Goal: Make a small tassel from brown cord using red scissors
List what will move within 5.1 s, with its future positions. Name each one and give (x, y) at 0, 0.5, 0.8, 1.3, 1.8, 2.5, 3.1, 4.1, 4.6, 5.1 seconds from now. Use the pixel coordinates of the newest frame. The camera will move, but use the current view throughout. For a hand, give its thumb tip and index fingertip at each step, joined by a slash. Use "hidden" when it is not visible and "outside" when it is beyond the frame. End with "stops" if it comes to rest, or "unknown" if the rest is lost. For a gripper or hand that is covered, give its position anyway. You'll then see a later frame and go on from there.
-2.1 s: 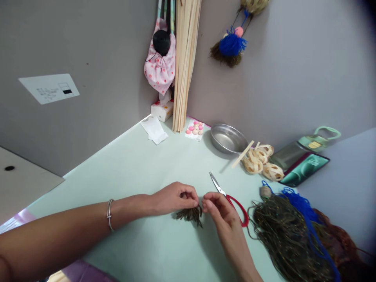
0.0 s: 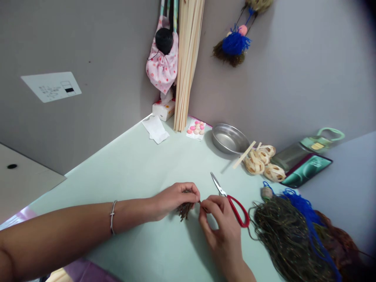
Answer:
small brown cord tassel: (186, 208) (186, 206) (189, 212) (187, 213) (190, 213) (191, 207) (191, 210) (189, 212) (188, 207) (194, 209)
left hand: (202, 199)/(198, 201) (202, 193)/(197, 197) (203, 203)/(200, 202) (202, 203)/(199, 202) (204, 199)/(199, 201) (202, 189)/(196, 194) (205, 196)/(197, 195) (203, 202)/(199, 201) (203, 198)/(198, 199) (204, 196)/(199, 197)
right hand: (203, 210)/(197, 207) (210, 202)/(208, 211) (206, 198)/(207, 217) (201, 202)/(201, 204) (201, 202)/(203, 207) (200, 202)/(202, 206) (201, 201)/(201, 201) (203, 200)/(202, 205) (201, 202)/(204, 210) (202, 200)/(203, 206)

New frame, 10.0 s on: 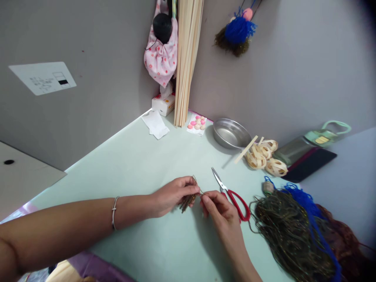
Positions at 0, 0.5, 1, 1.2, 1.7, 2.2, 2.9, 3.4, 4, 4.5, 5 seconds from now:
small brown cord tassel: (189, 201) (185, 203) (186, 200) (187, 207) (186, 203) (189, 205) (199, 202) (189, 210) (187, 209) (186, 202) (188, 205)
left hand: (202, 188)/(197, 191) (202, 195)/(199, 194) (202, 190)/(197, 189) (204, 197)/(200, 195) (204, 193)/(199, 193) (207, 194)/(201, 194) (206, 192)/(199, 192) (208, 195)/(199, 197) (205, 198)/(201, 198) (202, 190)/(199, 192) (206, 193)/(200, 194)
right hand: (204, 196)/(202, 203) (203, 198)/(203, 205) (202, 196)/(203, 204) (203, 197)/(202, 200) (204, 197)/(202, 203) (198, 199)/(198, 206) (206, 197)/(205, 196) (206, 196)/(201, 210) (203, 197)/(204, 202) (199, 200)/(201, 204) (207, 195)/(203, 196)

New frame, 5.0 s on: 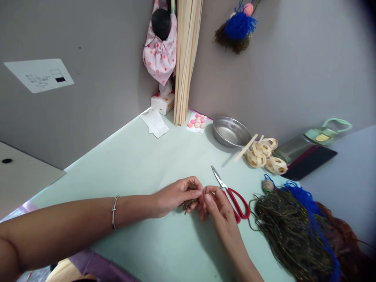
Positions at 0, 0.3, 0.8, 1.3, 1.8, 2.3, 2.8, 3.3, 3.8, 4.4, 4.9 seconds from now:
left hand: (206, 191)/(200, 193) (203, 188)/(197, 190) (203, 190)/(198, 192) (210, 203)/(205, 202) (205, 193)/(198, 192) (206, 196)/(200, 197) (204, 190)/(199, 194) (202, 188)/(196, 191) (205, 192)/(198, 197) (204, 196)/(199, 198) (204, 185)/(200, 189)
right hand: (207, 193)/(203, 194) (212, 194)/(210, 194) (213, 193)/(209, 189) (214, 192)/(207, 189) (205, 196)/(205, 208) (205, 196)/(203, 200) (205, 198)/(205, 195) (210, 199)/(202, 191) (204, 195)/(201, 209) (203, 196)/(202, 201) (201, 198)/(202, 204)

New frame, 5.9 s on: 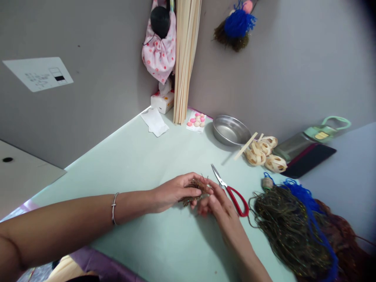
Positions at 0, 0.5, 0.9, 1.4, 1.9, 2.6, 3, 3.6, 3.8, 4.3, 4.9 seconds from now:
small brown cord tassel: (190, 197) (192, 203) (194, 200) (192, 195) (195, 196) (197, 204) (196, 202) (194, 205) (195, 206) (195, 207) (193, 208)
left hand: (206, 192)/(208, 186) (208, 203)/(205, 196) (206, 194)/(203, 186) (200, 176)/(201, 183) (203, 187)/(199, 189) (207, 194)/(201, 196) (205, 192)/(199, 194) (204, 196)/(200, 197) (206, 197)/(201, 198) (208, 196)/(200, 198) (204, 198)/(199, 199)
right hand: (206, 193)/(201, 186) (214, 190)/(205, 190) (199, 199)/(205, 201) (200, 198)/(199, 194) (209, 193)/(206, 198) (209, 191)/(207, 204) (207, 194)/(207, 200) (203, 197)/(206, 194) (205, 195)/(207, 193) (205, 193)/(208, 210) (202, 198)/(204, 203)

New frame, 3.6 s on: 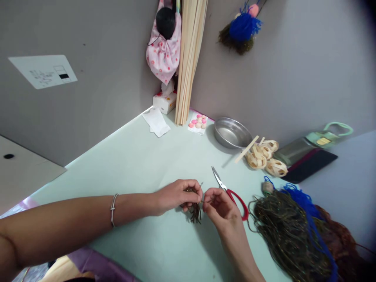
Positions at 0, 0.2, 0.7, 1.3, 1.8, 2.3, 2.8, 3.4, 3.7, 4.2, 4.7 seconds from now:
left hand: (204, 199)/(200, 200) (206, 200)/(201, 200) (208, 199)/(200, 200) (204, 201)/(199, 201) (206, 188)/(201, 192) (205, 192)/(198, 195) (202, 197)/(199, 200) (203, 199)/(199, 201) (204, 189)/(197, 193) (206, 200)/(200, 202) (206, 199)/(200, 200)
right hand: (203, 200)/(206, 197) (205, 198)/(207, 196) (206, 196)/(208, 213) (202, 201)/(204, 206) (202, 199)/(203, 205) (217, 191)/(213, 189) (211, 193)/(209, 190) (208, 195)/(206, 196) (205, 216)/(209, 226) (204, 200)/(203, 210) (205, 199)/(204, 204)

